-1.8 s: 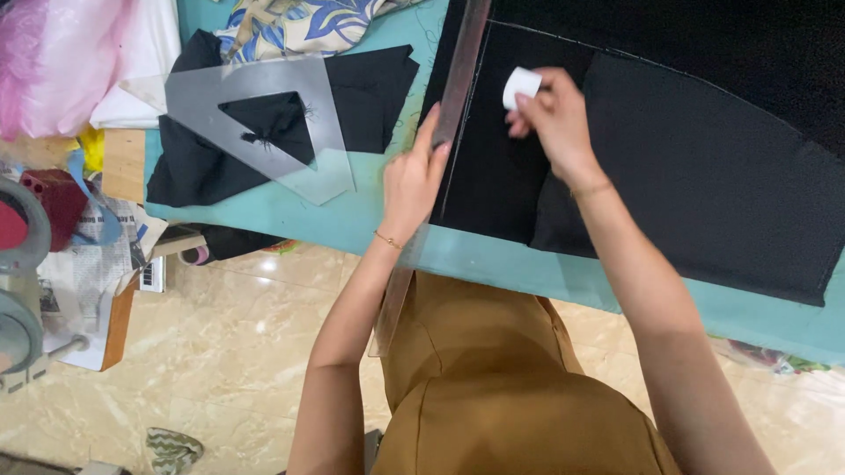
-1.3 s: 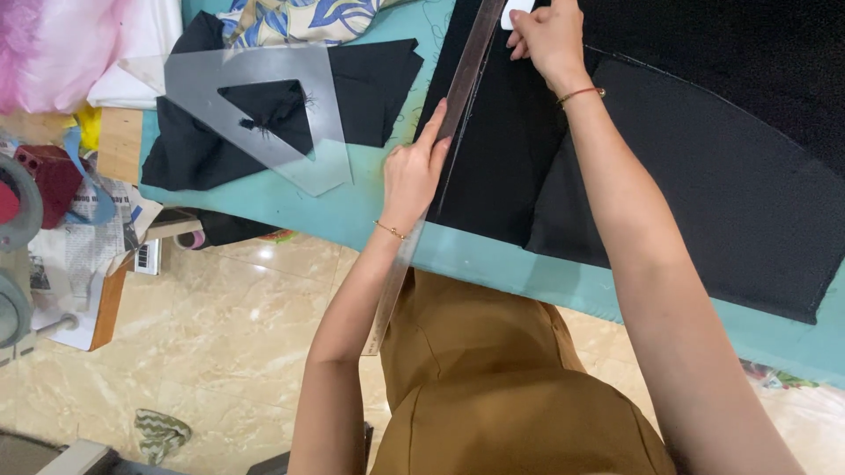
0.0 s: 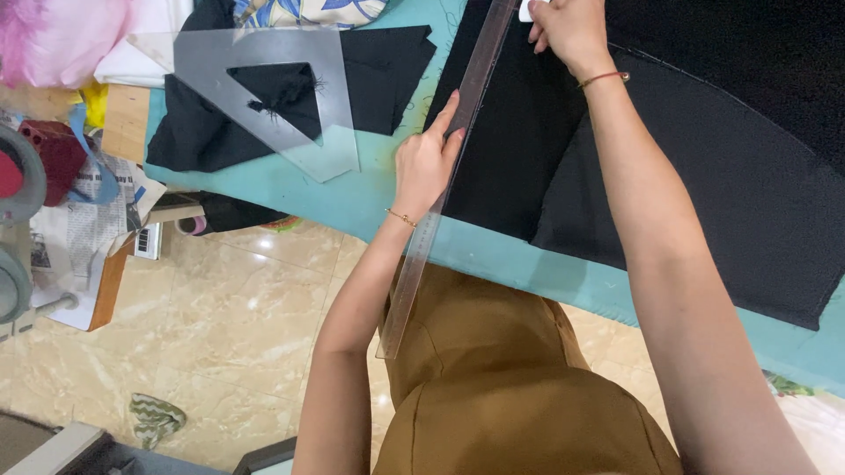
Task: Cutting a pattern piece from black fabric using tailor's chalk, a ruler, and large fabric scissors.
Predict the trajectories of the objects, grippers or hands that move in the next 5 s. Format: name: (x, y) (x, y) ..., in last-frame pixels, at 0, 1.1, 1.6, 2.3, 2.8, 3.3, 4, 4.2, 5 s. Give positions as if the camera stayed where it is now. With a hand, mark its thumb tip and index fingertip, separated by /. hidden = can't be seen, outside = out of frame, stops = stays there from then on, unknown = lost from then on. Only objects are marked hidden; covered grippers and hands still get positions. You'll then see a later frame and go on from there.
long clear straight ruler: (453, 145) (453, 148) (446, 141) (426, 91) (428, 103) (296, 59) (282, 84) stops
white tailor's chalk: (529, 9) (492, 91) (437, 252) (419, 275) (421, 271) (416, 272) (408, 269) (408, 266) (578, 223)
left hand: (460, 132)/(454, 89) (459, 130)/(454, 90) (451, 132)/(442, 93) (436, 133)/(416, 97) (439, 137)/(425, 101) (323, 95)/(298, 63) (363, 176)/(335, 149) (367, 171)/(339, 143) (365, 140)/(341, 111)
right hand: (532, 2)/(533, 18) (487, 89)/(496, 75) (441, 239)/(442, 228) (444, 261)/(435, 245) (441, 252)/(442, 253) (438, 256)/(439, 255) (430, 252)/(431, 250) (431, 250)/(431, 247) (560, 227)/(559, 227)

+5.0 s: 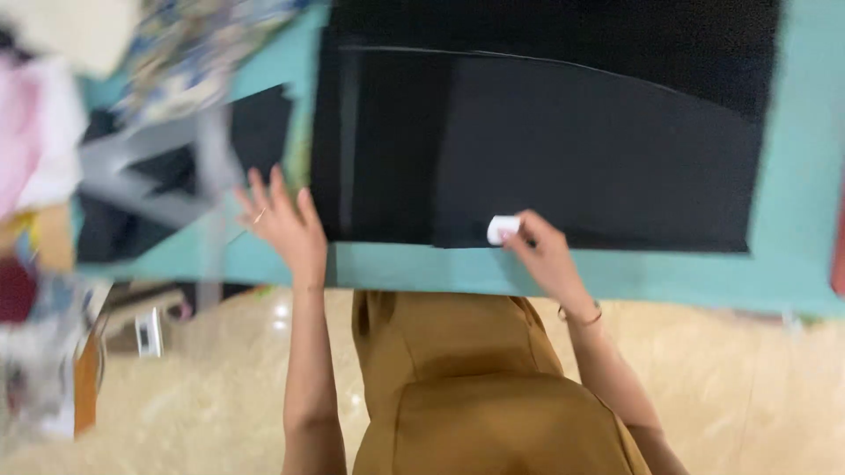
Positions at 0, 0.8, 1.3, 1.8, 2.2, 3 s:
white tailor's chalk: (503, 230) (819, 54) stops
large red-handled fabric scissors: hidden hidden hidden hidden outside (732, 173)
left hand: (308, 190)/(280, 169) (596, 187)/(601, 151) (599, 190)/(605, 155) (597, 187)/(606, 152) (609, 197)/(621, 160) (651, 234)/(669, 210)
right hand: (503, 234)/(504, 234) (755, 72)/(779, 58) unknown

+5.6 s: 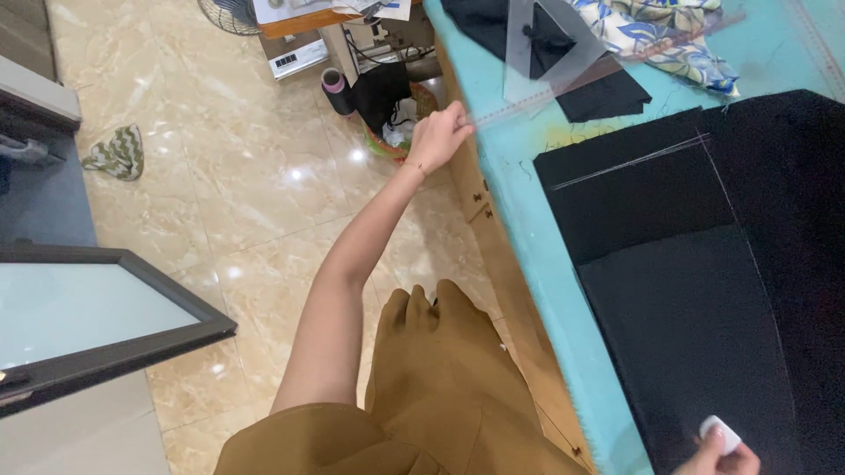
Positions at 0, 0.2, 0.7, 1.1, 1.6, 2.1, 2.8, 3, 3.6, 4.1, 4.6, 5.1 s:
long clear straight ruler: (601, 70) (590, 87) (663, 279) (703, 357) (717, 344) (717, 364) (802, 398) outside outside outside outside outside
white tailor's chalk: (720, 434) (655, 381) (574, 325) (606, 357) (601, 357) (582, 374) outside outside outside outside outside outside
dark grey fabric pattern piece: (693, 363) (693, 363) (693, 363) (693, 363) (693, 363) (693, 363) (693, 363) (693, 363) (739, 402) (714, 340) stops
left hand: (470, 127)/(458, 121) (465, 164)/(458, 174) (502, 305)/(485, 306) (534, 369)/(519, 358) (551, 369)/(537, 357) (560, 371)/(551, 361) (624, 345)/(620, 351) (668, 369)/(670, 366) (701, 469)/(700, 462) outside outside outside
right hand: (715, 428)/(721, 432) (656, 380)/(659, 379) (575, 315)/(571, 300) (608, 344)/(600, 335) (598, 338)/(593, 335) (575, 356)/(573, 353) outside outside outside outside outside outside

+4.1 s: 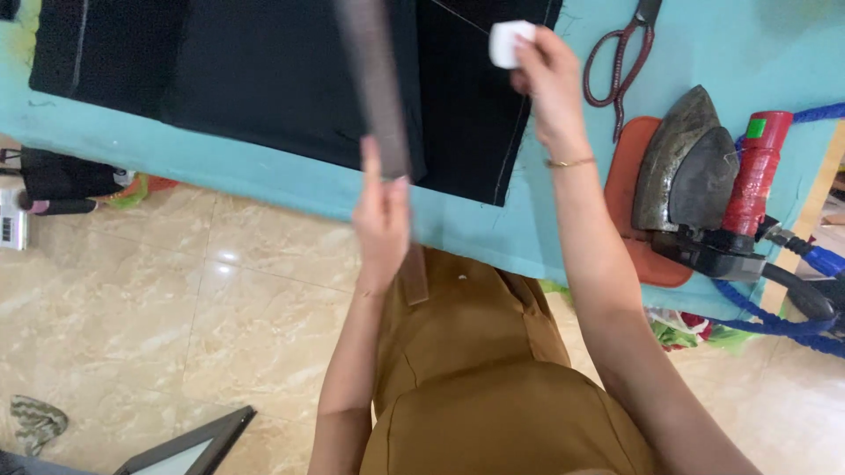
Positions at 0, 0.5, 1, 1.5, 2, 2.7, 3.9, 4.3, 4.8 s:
long clear straight ruler: (383, 112) (520, 98) (520, 93) (519, 94) stops
white tailor's chalk: (511, 44) (569, 58) (559, 44) (549, 56) (548, 80) (511, 160) (533, 121) (515, 148) (531, 137)
left hand: (398, 179)/(370, 138) (505, 145)/(506, 106) (503, 136)/(504, 99) stops
right hand: (517, 44)/(510, 42) (573, 57)/(579, 42) (562, 41)/(570, 27) (548, 52)/(559, 40) (545, 84)/(548, 70) (518, 147)/(517, 136) (531, 126)/(534, 115) (513, 150)/(521, 139) (531, 139)/(533, 128)

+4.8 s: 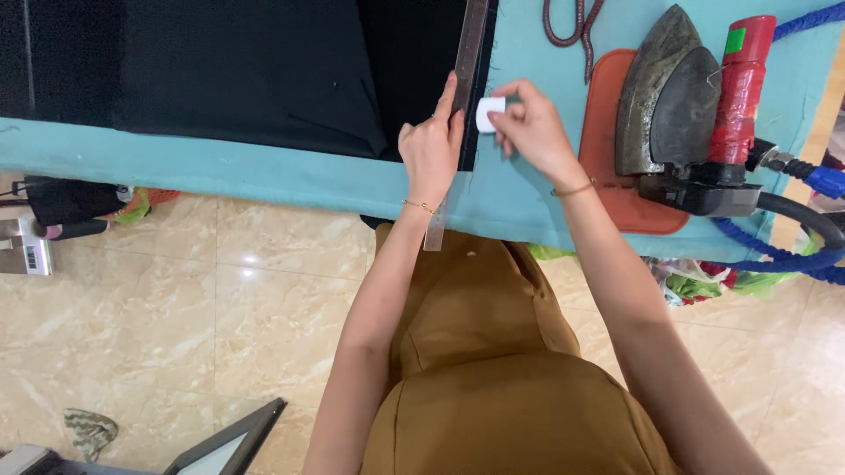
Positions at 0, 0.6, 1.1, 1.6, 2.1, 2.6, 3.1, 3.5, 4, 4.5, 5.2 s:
white tailor's chalk: (490, 113) (467, 178) (475, 110) (481, 190) (544, 97) (578, 10) (464, 26) outside hidden hidden hidden
large red-handled fabric scissors: (577, 13) (577, 13) (577, 13) (577, 13) (577, 13) (577, 13) (577, 13) (577, 13) (577, 13) (577, 13) (300, 139)
left hand: (458, 111)/(452, 73) (457, 109)/(448, 72) (453, 104)/(442, 68) (451, 113)/(439, 77) (443, 151)/(429, 115) (334, 197)/(336, 179) (284, 211)/(288, 196) (307, 215)/(310, 201) (305, 218)/(310, 206) (309, 220)/(313, 203) (333, 238)/(348, 226)
right hand: (490, 117)/(492, 104) (469, 168)/(471, 158) (475, 110)/(477, 97) (481, 200)/(477, 201) (546, 102)/(538, 101) (586, 6)/(588, 16) (477, 15)/(483, 31) outside unknown

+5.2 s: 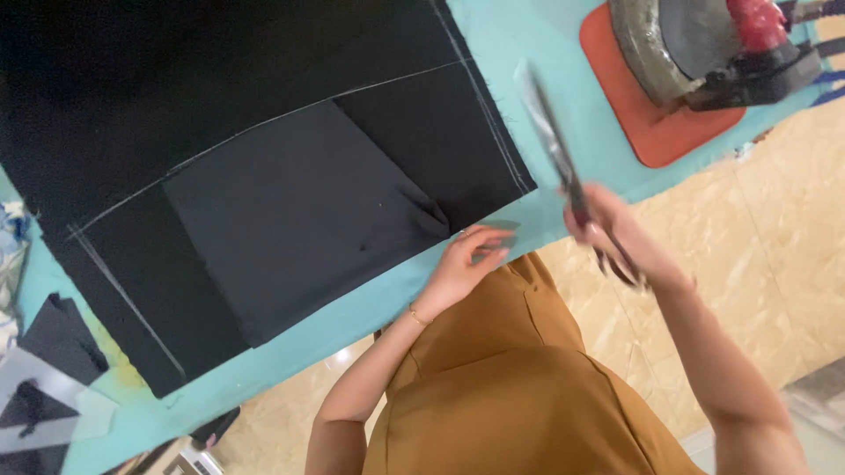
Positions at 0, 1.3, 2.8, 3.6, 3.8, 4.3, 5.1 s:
large red-handled fabric scissors: (570, 182) (566, 276) (562, 251) (563, 231) (566, 232) (564, 199) (572, 183)
left hand: (503, 252)/(510, 235) (502, 231)/(526, 218) (505, 226)/(535, 216) (517, 239)/(546, 231) (516, 240)/(546, 232) (524, 234)/(553, 227) (535, 236)/(569, 228)
right hand: (579, 221)/(559, 190) (565, 297)/(564, 273) (560, 263)/(555, 264) (562, 240)/(561, 252) (565, 237)/(566, 255) (566, 205)/(566, 227) (575, 183)/(580, 209)

